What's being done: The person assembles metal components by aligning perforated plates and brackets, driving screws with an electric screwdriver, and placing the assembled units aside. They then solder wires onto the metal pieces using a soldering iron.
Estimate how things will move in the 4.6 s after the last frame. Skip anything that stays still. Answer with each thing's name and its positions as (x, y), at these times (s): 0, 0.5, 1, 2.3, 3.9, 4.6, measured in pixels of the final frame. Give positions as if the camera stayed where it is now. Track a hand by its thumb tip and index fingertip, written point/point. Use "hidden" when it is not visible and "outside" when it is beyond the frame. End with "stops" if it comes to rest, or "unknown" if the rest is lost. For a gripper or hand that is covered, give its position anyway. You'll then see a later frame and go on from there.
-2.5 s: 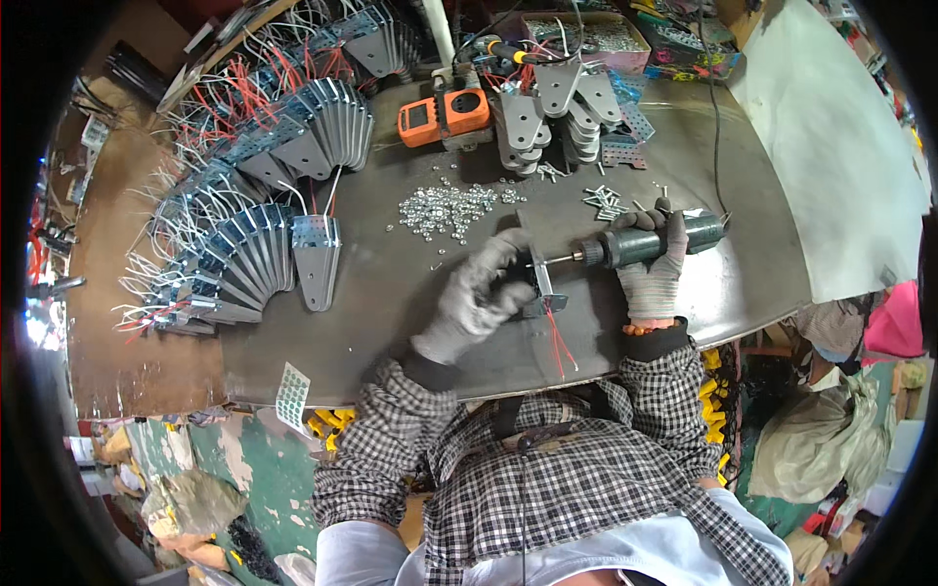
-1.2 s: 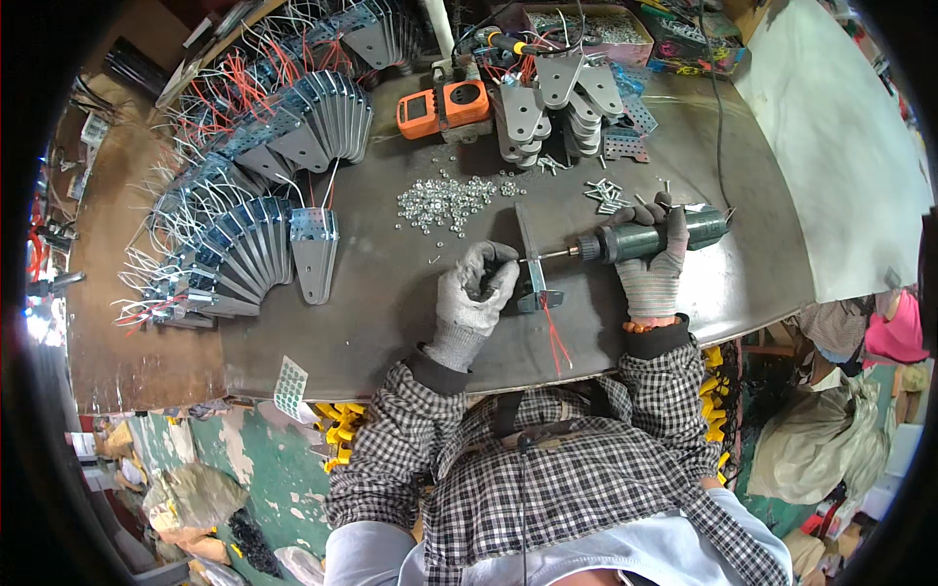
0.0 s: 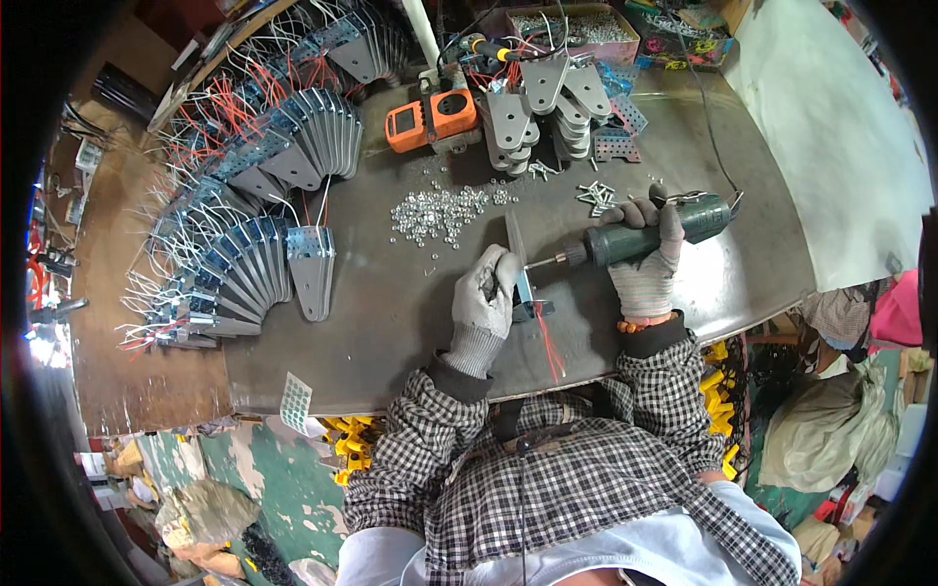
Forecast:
dark green electric screwdriver: (649, 234) (653, 217) (742, 176) (746, 236) stops
grey plate assembly with red wires: (520, 270) (515, 266) (498, 290) (303, 270) stops
blue perforated plate: hidden hidden hidden hidden (508, 243) (524, 231)
left hand: (507, 260)/(513, 272) (492, 259)/(496, 267) (490, 279)/(537, 264) (561, 84)/(520, 64) (525, 263)/(541, 263) (516, 259)/(536, 253)
right hand: (672, 210)/(659, 194) (660, 212)/(651, 196) (737, 205)/(750, 192) (635, 228)/(636, 196) (599, 159)/(599, 155) (569, 258)/(556, 237)

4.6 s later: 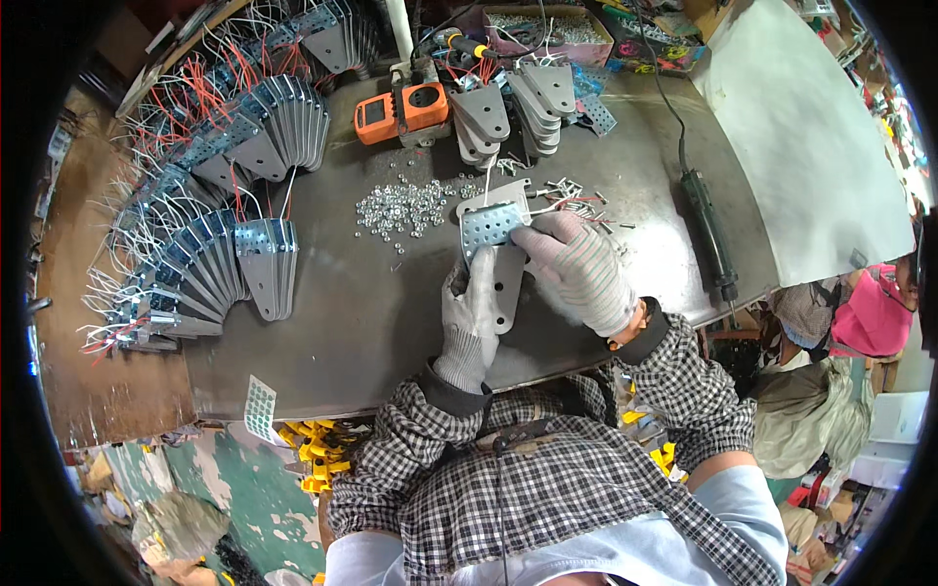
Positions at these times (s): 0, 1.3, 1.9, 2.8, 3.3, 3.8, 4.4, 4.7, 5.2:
grey tapered plate with white wires: (497, 268) (640, 230) (671, 232) (535, 265) (520, 259) (510, 253) (504, 254) stops
grey tapered plate with red wires: (498, 198) (510, 204) (462, 109) stops
blue perforated plate: (494, 224) (640, 203) (674, 211) (523, 225) (511, 226) (503, 231) (499, 233) stops
left hand: (486, 251)/(504, 247) (498, 221)/(499, 171) (617, 134)/(611, 122) (487, 224)/(483, 195) (478, 233)/(472, 224) (484, 223)/(486, 212) (397, 246)/(399, 244) (399, 239)/(394, 243) (487, 258)/(484, 245)
right hand: (539, 251)/(527, 229) (628, 257)/(652, 211) (654, 251)/(689, 217) (556, 290)/(535, 220) (534, 294)/(530, 215) (511, 297)/(520, 226) (509, 298)/(518, 231) stops

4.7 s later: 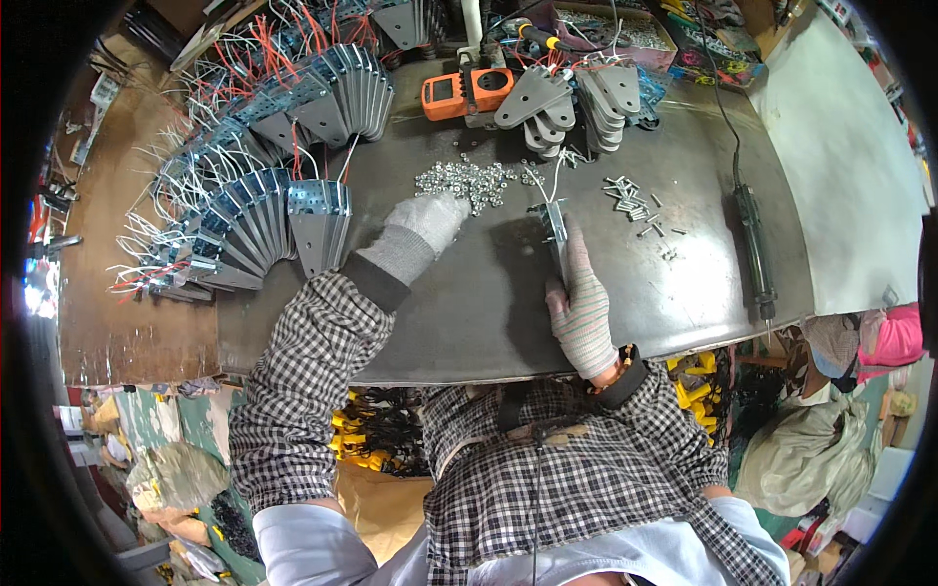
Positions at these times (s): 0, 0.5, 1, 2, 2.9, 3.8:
dark green electric screwdriver: (756, 249) (756, 249) (756, 249) (691, 221) (678, 222) (669, 217)
grey tapered plate with white wires: (558, 245) (552, 247) (552, 247) (552, 268) (551, 265) (533, 266)
blue perforated plate: (557, 223) (549, 223) (550, 225) (543, 230) (544, 234) (529, 228)
left hand: (453, 217)/(447, 221) (540, 245)/(539, 232) (540, 248)/(536, 232) (537, 250)/(546, 229) (554, 260)/(536, 217) (515, 202)/(529, 221)
right hand: (557, 289)/(573, 221) (556, 289)/(568, 223) (559, 294)/(574, 222) (713, 205)/(698, 186) (695, 199)/(686, 192) (700, 203)/(680, 181)

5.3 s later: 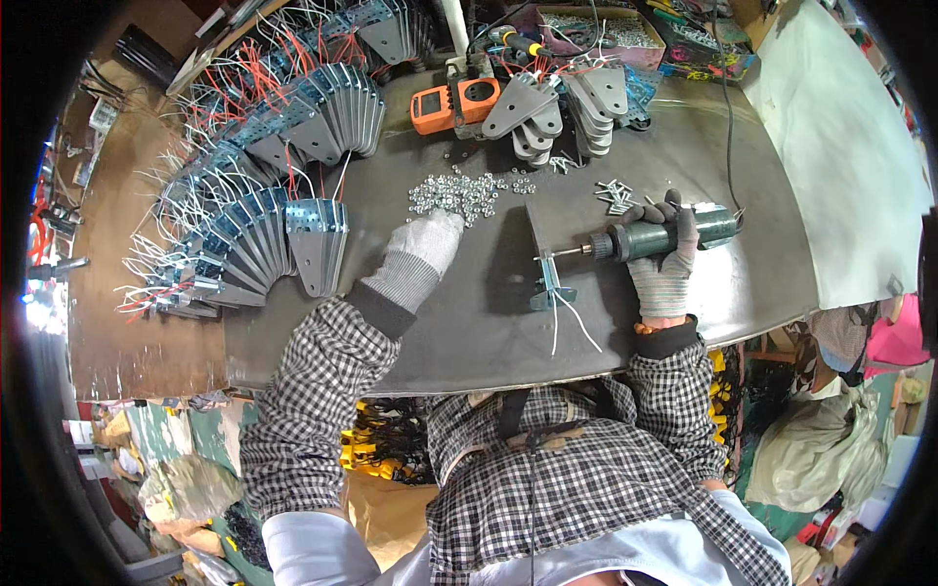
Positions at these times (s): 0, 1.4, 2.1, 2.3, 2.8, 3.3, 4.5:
dark green electric screwdriver: (660, 234) (667, 232) (670, 207) (720, 191) (754, 229) (757, 243) (757, 243)
grey tapered plate with white wires: (542, 258) (537, 259) (525, 256) (506, 259) (442, 209) (308, 252) (308, 244)
grey tapered plate with white wires: (605, 88) (605, 88) (605, 88) (605, 88) (605, 88) (605, 88) (562, 237)
blue perforated plate: (551, 275) (544, 277) (531, 290) (505, 294) (449, 197) (307, 218) (306, 218)
left hand: (450, 236)/(441, 241) (531, 250)/(530, 260) (504, 263)/(512, 257) (484, 291)/(514, 264) (436, 245)/(396, 192) (333, 283)/(282, 268) (567, 206)/(584, 193)
right hand: (688, 214)/(672, 194) (686, 212)/(672, 195) (684, 198)/(654, 164) (728, 178)/(701, 171) (753, 228)/(766, 207) (679, 211)/(683, 185) (683, 145)/(676, 134)

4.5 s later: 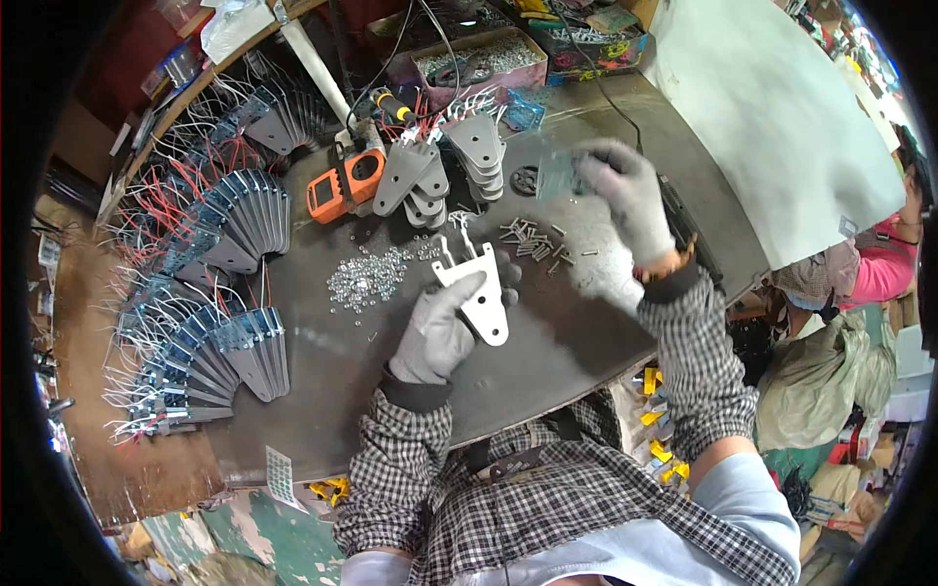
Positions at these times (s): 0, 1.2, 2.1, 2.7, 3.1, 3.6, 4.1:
grey tapered plate with white wires: (476, 294) (461, 340) (469, 312) (472, 331) (484, 327) (502, 337) (569, 244)
blue perforated plate: (560, 174) (437, 310) (454, 323) (459, 303) (477, 287) (483, 303) (557, 215)
left hand: (470, 267)/(488, 245) (450, 318)/(480, 312) (474, 316)/(469, 301) (462, 316)/(475, 304) (468, 308)/(493, 302) (498, 311)/(500, 294) (479, 171)/(497, 139)
right hand: (582, 165)/(573, 154) (604, 254)/(610, 242) (507, 301)/(511, 287) (505, 301)/(514, 282) (579, 258)/(589, 242) (486, 311)/(478, 294) (582, 269)/(572, 217)

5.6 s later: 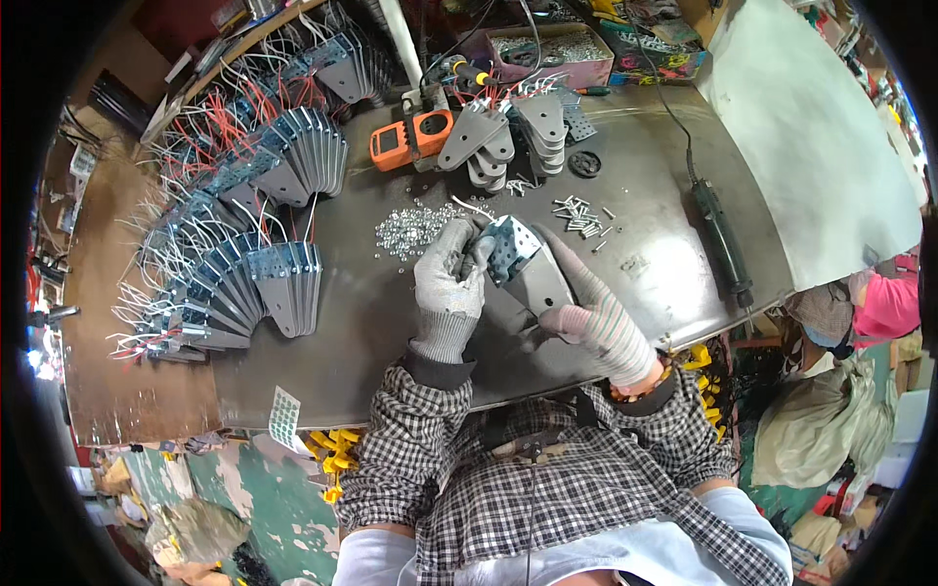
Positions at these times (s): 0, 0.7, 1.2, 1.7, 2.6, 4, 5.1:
dark green electric screwdriver: (721, 239) (721, 239) (721, 239) (721, 239) (726, 231) (631, 230) (623, 228)
grey tapered plate with white wires: (538, 280) (521, 272) (518, 275) (517, 278) (524, 288) stops
blue perforated plate: (520, 240) (514, 249) (511, 249) (510, 252) (511, 254) (509, 258) (507, 260)
left hand: (489, 242)/(491, 231) (491, 232)/(485, 229) (402, 274)/(401, 273) (503, 279)/(499, 269) (501, 279)/(508, 259) (503, 286)/(486, 253) (499, 262)/(509, 278)
right hand: (557, 314)/(544, 233) (524, 323)/(528, 252) (530, 323)/(530, 250) (523, 324)/(526, 255) (720, 245)/(729, 225) (650, 204)/(639, 199) (648, 204)/(636, 192)

